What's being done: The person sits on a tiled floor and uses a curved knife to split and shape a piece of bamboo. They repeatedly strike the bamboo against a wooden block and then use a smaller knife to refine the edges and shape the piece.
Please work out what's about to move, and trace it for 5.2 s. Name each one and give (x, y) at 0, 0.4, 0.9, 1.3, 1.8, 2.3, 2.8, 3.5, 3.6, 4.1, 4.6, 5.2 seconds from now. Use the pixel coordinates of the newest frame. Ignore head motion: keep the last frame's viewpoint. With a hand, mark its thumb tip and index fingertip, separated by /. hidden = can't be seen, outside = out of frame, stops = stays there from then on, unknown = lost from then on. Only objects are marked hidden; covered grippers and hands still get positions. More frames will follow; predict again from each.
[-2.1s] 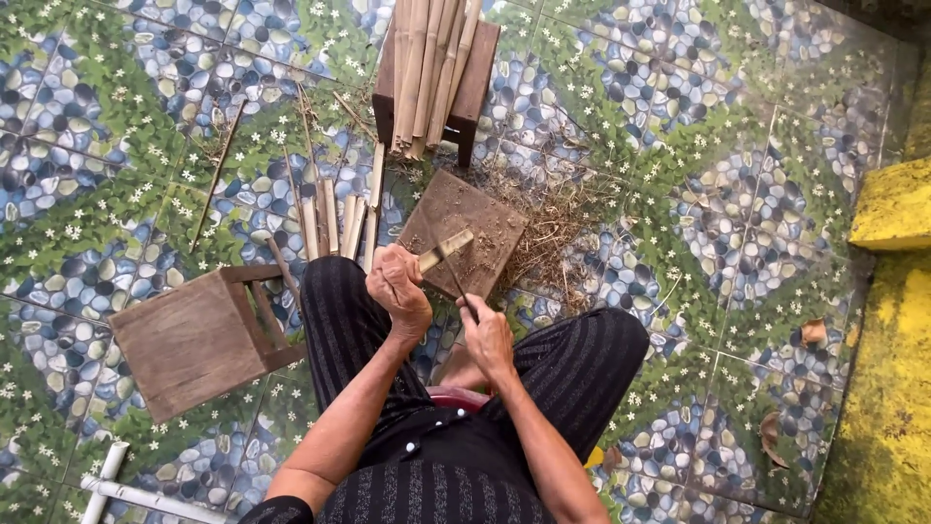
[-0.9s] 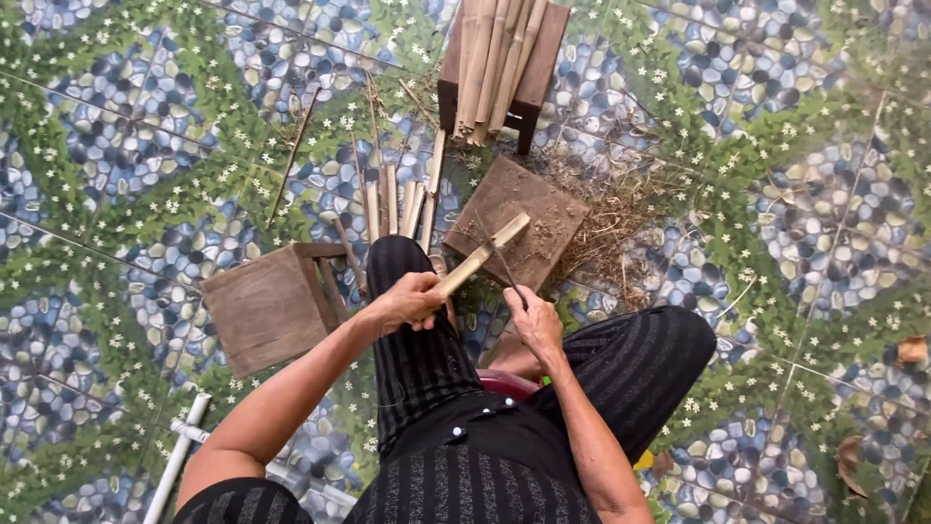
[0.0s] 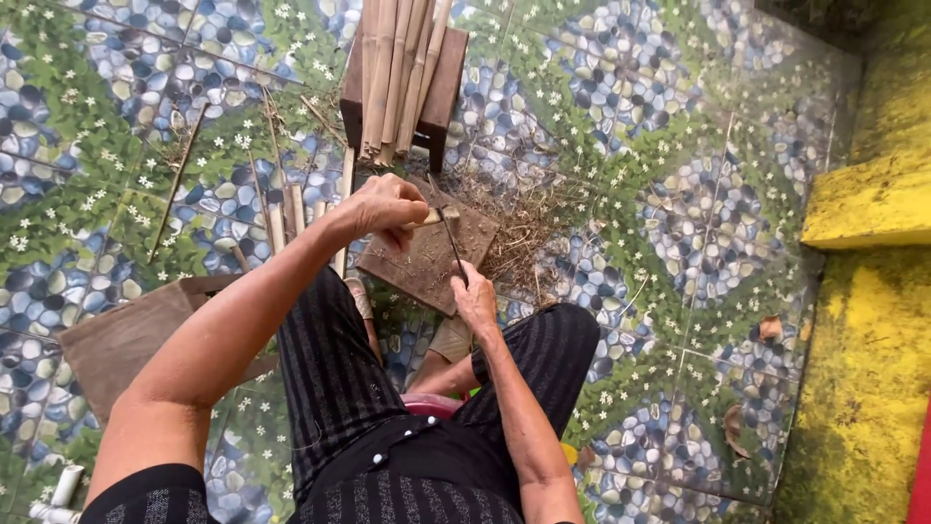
split bamboo strip: (422, 217) (424, 199) hidden hidden hidden (425, 214) (424, 215) (456, 209) stops
long-handled curved knife: (464, 274) (466, 276) (468, 281) (466, 283) (468, 278) (464, 273) (460, 272) (481, 269) (482, 267) (479, 266) (491, 263) (507, 267)
left hand: (423, 221)/(427, 217) (440, 185)/(432, 205) (434, 157)/(448, 195) (428, 170)/(441, 199) (418, 174)/(431, 202) (397, 164)/(421, 200) (395, 167)/(417, 203) (444, 161)/(459, 198) (453, 159)/(465, 191) (433, 161)/(450, 191) (446, 150)/(461, 188) (422, 155)/(442, 192)
right hand: (454, 279)/(452, 262) (451, 283)/(450, 267) (462, 286)/(463, 270) (459, 287)/(461, 273) (456, 279)/(459, 279) (456, 274)/(461, 276) (456, 275)/(460, 278) (471, 266)/(473, 268) (472, 268)/(474, 270) (476, 268)/(480, 271) (489, 264)/(491, 268) (506, 261)/(509, 266)

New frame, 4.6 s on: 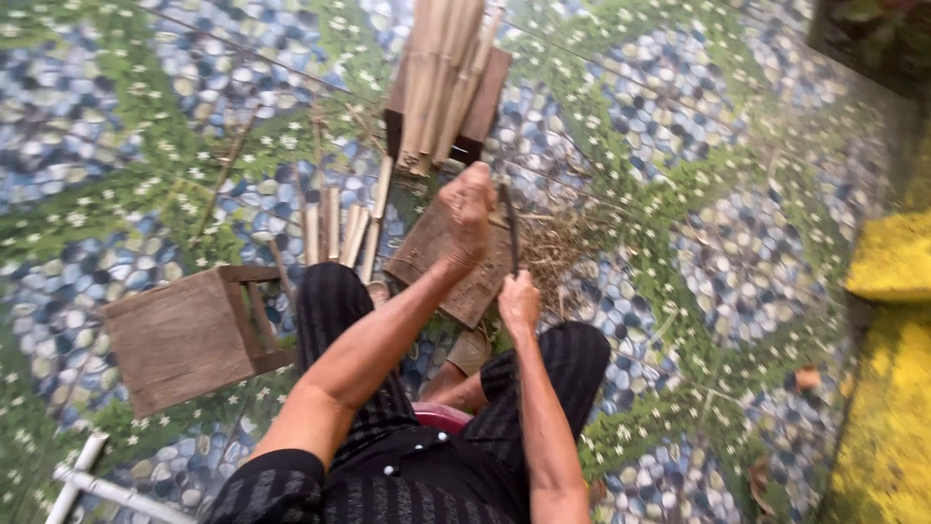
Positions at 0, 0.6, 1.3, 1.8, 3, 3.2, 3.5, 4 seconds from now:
split bamboo strip: (489, 214) (484, 213) (435, 200) (420, 231) (421, 339) (407, 327) (406, 321) (390, 321)
long-handled curved knife: (515, 277) (531, 282) (545, 283) (511, 296) (481, 325) (497, 319) (497, 317) (478, 338)
left hand: (484, 160)/(495, 197) (461, 161)/(478, 198) (350, 154)/(374, 205) (316, 174)/(334, 226) (432, 344)/(428, 345) (419, 330)/(416, 330) (414, 321)/(418, 321) (400, 323)/(404, 320)
right hand: (513, 278)/(514, 282) (531, 276)/(533, 281) (536, 281)/(531, 282) (500, 280)/(516, 253) (464, 310)/(461, 278) (484, 311)/(473, 292) (470, 298)/(478, 299) (431, 300)/(446, 291)

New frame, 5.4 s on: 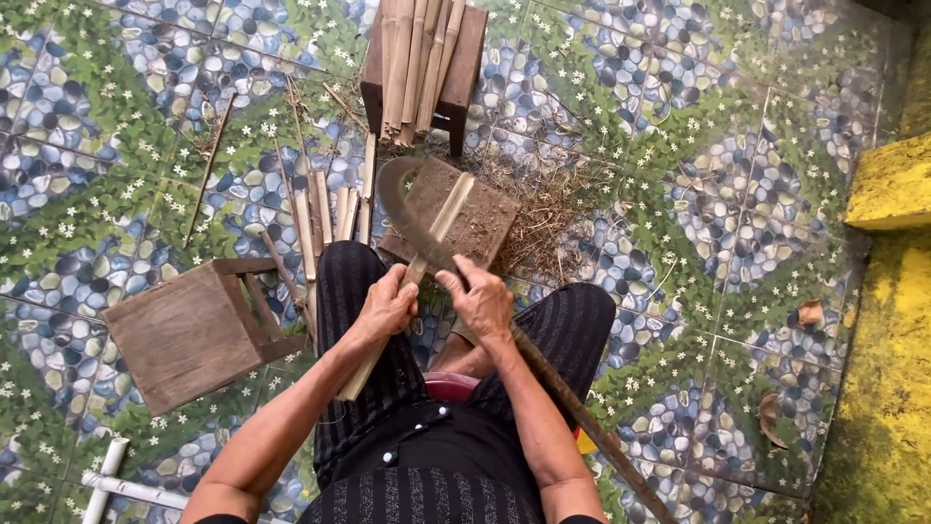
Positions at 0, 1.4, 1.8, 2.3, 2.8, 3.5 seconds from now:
split bamboo strip: (409, 284) (417, 260) (413, 305) (422, 264) (414, 299) (411, 283)
long-handled curved knife: (487, 307) (489, 312) (517, 267) (500, 290) (531, 251) (509, 278)
left hand: (414, 288)/(420, 287) (423, 273)/(428, 262) (419, 311)/(432, 287) (429, 277)/(438, 256) (417, 311)/(431, 286) (412, 277)/(429, 276)
right hand: (436, 275)/(452, 262) (438, 283)/(450, 265) (488, 236)/(494, 234) (461, 266)/(469, 252) (507, 220)/(515, 221) (468, 251)/(478, 243)

